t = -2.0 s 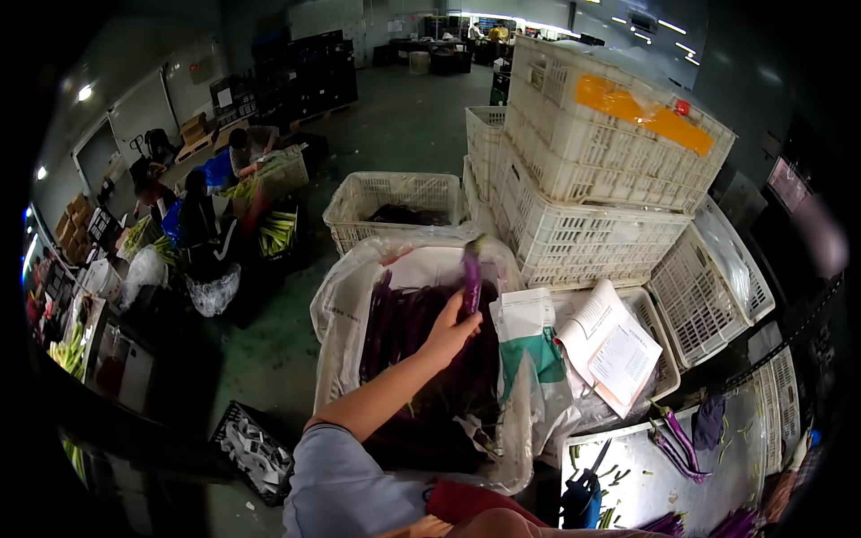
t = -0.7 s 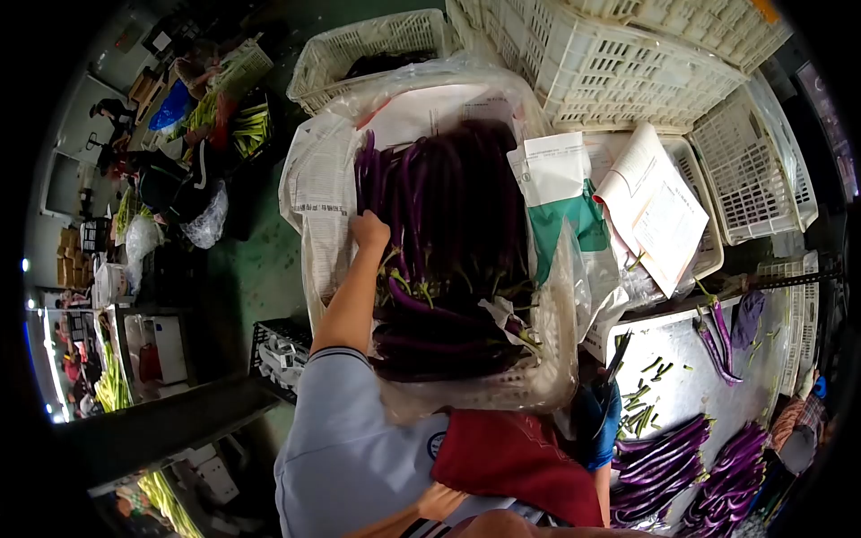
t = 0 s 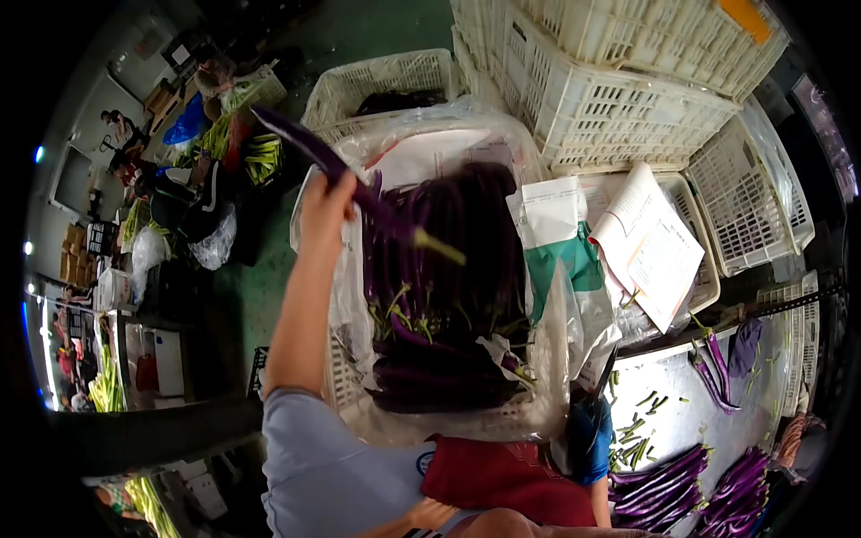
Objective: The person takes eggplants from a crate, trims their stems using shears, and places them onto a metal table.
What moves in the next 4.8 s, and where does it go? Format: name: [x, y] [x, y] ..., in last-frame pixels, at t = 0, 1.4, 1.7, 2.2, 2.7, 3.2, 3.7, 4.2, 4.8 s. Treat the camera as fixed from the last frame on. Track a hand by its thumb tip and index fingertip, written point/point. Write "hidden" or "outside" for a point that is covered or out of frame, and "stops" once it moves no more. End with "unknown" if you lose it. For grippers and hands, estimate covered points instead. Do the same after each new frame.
long purple eggplant: [347, 183] [398, 199] [424, 191] [410, 206] [383, 98] hidden hidden hidden hidden
bunch of purple eggplants: hidden hidden hidden hidden hidden [486, 225] [486, 225] [491, 226] [478, 253]
left hand: [352, 173]/[351, 179] [395, 255]/[385, 234] [427, 261]/[417, 232] [414, 219]/[429, 226] [474, 224]/[457, 217] [502, 238]/[476, 237] [504, 252]/[474, 237] [517, 250]/[478, 231] [485, 255]/[491, 252]

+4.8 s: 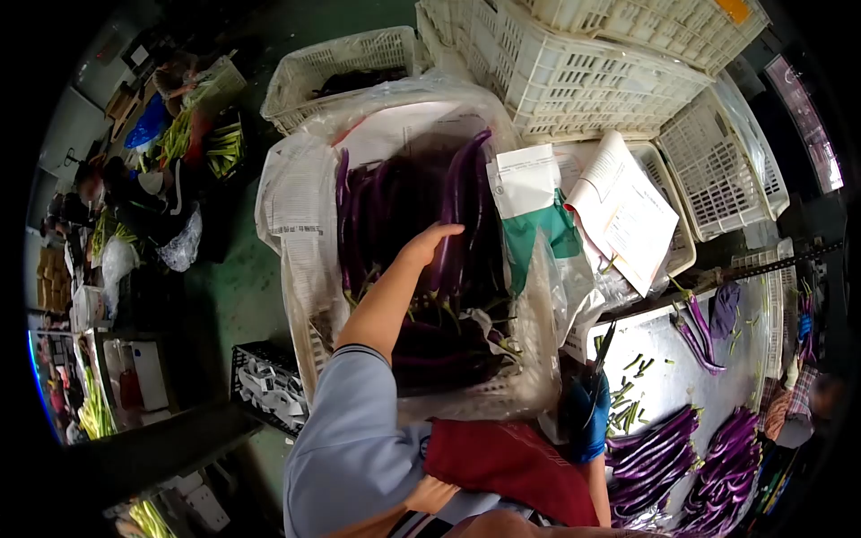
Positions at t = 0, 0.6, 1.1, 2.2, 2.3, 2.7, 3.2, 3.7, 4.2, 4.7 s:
black shears: [600, 360] [576, 340] [579, 281] [684, 444] [675, 424] [673, 425] [663, 417] stops
bunch of purple eggplants: [452, 226] [466, 239] [524, 246] [696, 396] [680, 394] [678, 387] [673, 386] [669, 383] [677, 395] [682, 396]
bunch of purple eggplants: hidden [493, 219] [606, 222] [719, 441] [701, 424] [710, 415] [707, 411] [707, 413] stops
left hand: [459, 227]/[465, 224] [466, 238]/[481, 248] [528, 208]/[558, 217] [690, 402]/[690, 395] [680, 400]/[679, 390] [679, 383]/[674, 386] [676, 385]/[671, 377] [669, 378]/[669, 374] [674, 397]/[673, 390] [679, 394]/[674, 395]
right hand: [574, 385]/[586, 364] [547, 374]/[567, 340] [542, 305]/[576, 258] [693, 430]/[692, 421] [683, 414]/[681, 408] [679, 415]/[679, 412] [661, 417]/[665, 410] stops

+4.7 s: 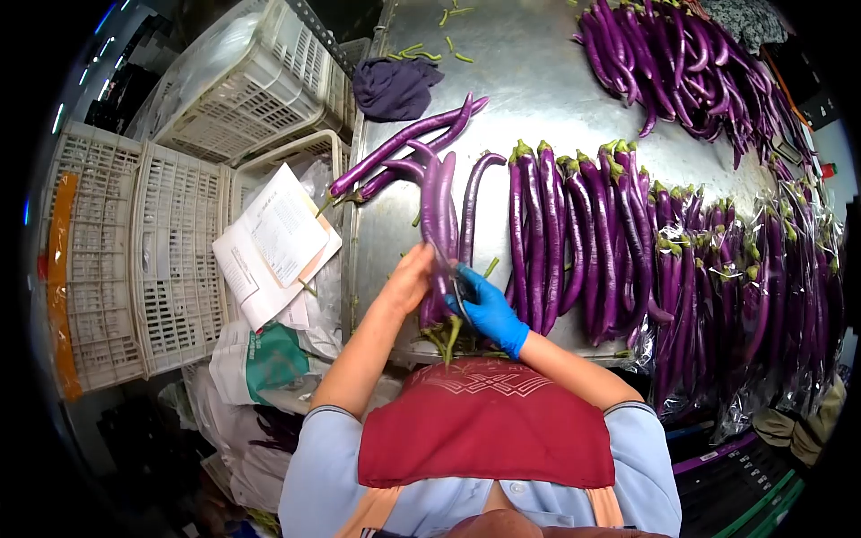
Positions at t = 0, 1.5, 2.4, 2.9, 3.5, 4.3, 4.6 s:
black shears: [455, 289] [478, 340] [480, 339] [523, 305] [502, 314] [482, 331] [490, 329]
bunch of purple eggplants: [437, 239] [407, 193] [601, 238] stops
bunch of purple eggplants: [460, 222] [460, 222] [460, 222] [461, 231] [406, 232] [379, 222] [381, 213]
left hand: [432, 247]/[443, 242] [429, 229]/[426, 222] [571, 215]/[599, 188] [481, 246]/[455, 192] [409, 214]/[400, 172] [355, 212]/[395, 164] [364, 210]/[402, 167]
right hand: [447, 300]/[452, 263] [466, 350]/[470, 329] [473, 349]/[474, 329] [517, 320]/[510, 312] [502, 340]/[497, 327] [478, 350]/[473, 335] [486, 342]/[490, 328]

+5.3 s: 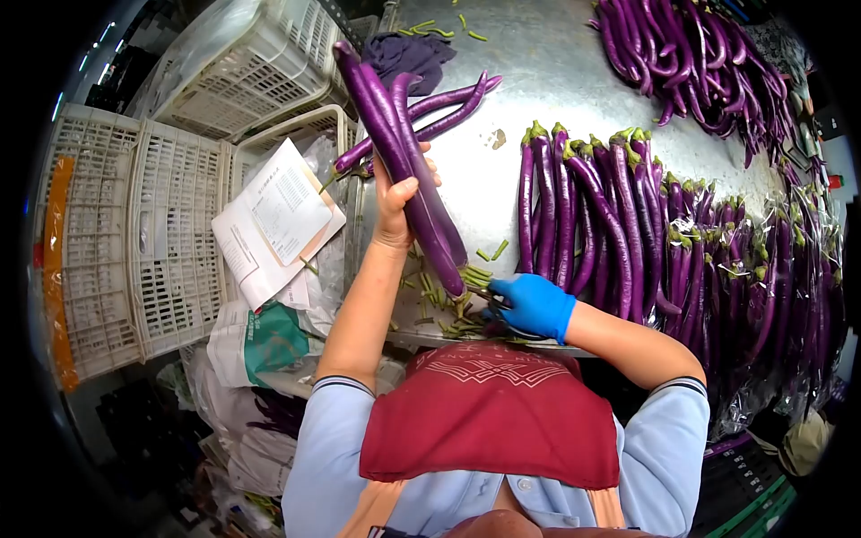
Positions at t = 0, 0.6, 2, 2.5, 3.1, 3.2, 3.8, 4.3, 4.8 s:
black shears: [487, 299] [511, 335] [407, 334] [343, 371] [356, 366] [354, 370] [371, 370] [460, 344] [523, 325]
bunch of purple eggplants: [410, 175] [499, 152] hidden hidden hidden hidden hidden hidden hidden
bunch of purple eggplants: hidden hidden hidden [363, 405] [359, 403] [358, 408] [257, 471] [270, 356] [330, 265]
long purple eggplant: hidden hidden hidden hidden hidden hidden [256, 484] [276, 390] [331, 288]
left hand: [411, 181]/[409, 138] [497, 190]/[465, 108] [256, 422]/[254, 416] [364, 419]/[339, 400] [355, 424]/[335, 402] [351, 429]/[330, 409] [246, 486]/[230, 451] [254, 375]/[231, 352] [330, 277]/[362, 233]
right hand: [489, 309]/[494, 295] [502, 344]/[505, 329] [406, 347]/[401, 337] [346, 382]/[345, 372] [361, 379]/[358, 373] [358, 380]/[355, 375] [374, 383]/[372, 375] [455, 365]/[447, 347] [518, 351]/[508, 317]

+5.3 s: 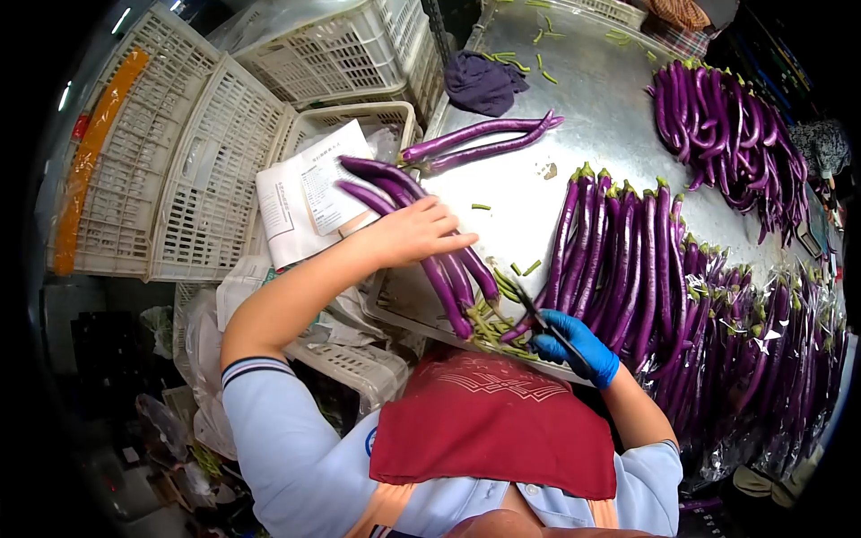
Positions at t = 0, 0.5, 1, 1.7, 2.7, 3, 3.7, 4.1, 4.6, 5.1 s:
black shears: [541, 320] [562, 298] [547, 289] [547, 290] [549, 280] [549, 283] [577, 276] [556, 298] [524, 320] [519, 323]
bunch of purple eggplants: [428, 239] [497, 213] [497, 213] [497, 213] [497, 213] [497, 213] [501, 209] [447, 189] [457, 186] [476, 178]
long purple eggplant: [420, 256] [471, 232] [460, 210] [456, 167] [502, 82] [497, 108] [475, 116] stops
left hand: [433, 243]/[474, 238] [450, 242]/[458, 220] [463, 262]/[455, 248] [455, 206]/[449, 188] [476, 107]/[474, 90] [465, 130]/[471, 115] [519, 233]/[495, 179] [451, 218]/[474, 178] [448, 218]/[481, 166] [479, 208]/[491, 183]
right hand: [534, 342]/[525, 325] [555, 306]/[547, 298] [540, 300]/[533, 292] [539, 302]/[532, 292] [538, 291]/[533, 279] [539, 295]/[535, 283] [565, 288]/[562, 273] [551, 312]/[540, 301] [518, 340]/[520, 310] [515, 347]/[517, 318]

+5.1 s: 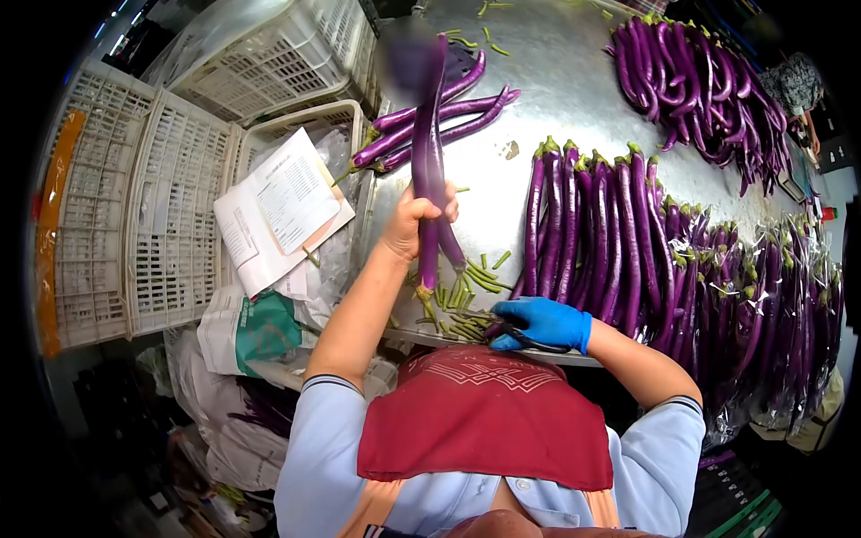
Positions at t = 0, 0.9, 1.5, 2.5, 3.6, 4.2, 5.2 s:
black shears: [498, 323] [510, 337] [489, 326] [360, 358] [365, 359] [379, 352] [404, 332]
bunch of purple eggplants: [429, 175] [650, 245] [604, 251] stops
bunch of purple eggplants: hidden hidden hidden [358, 430] [344, 444] [353, 456] [213, 494]
left hand: [435, 211]/[445, 181] [636, 231]/[652, 229] [254, 351]/[243, 335] [377, 448]/[339, 418] [345, 449]/[348, 424] [361, 461]/[366, 436] [222, 492]/[216, 476]
right hand: [496, 350]/[496, 316] [501, 354]/[499, 332] [486, 342]/[480, 329] [365, 372]/[361, 364] [368, 375]/[369, 367] [380, 368]/[377, 360] [401, 351]/[398, 345]

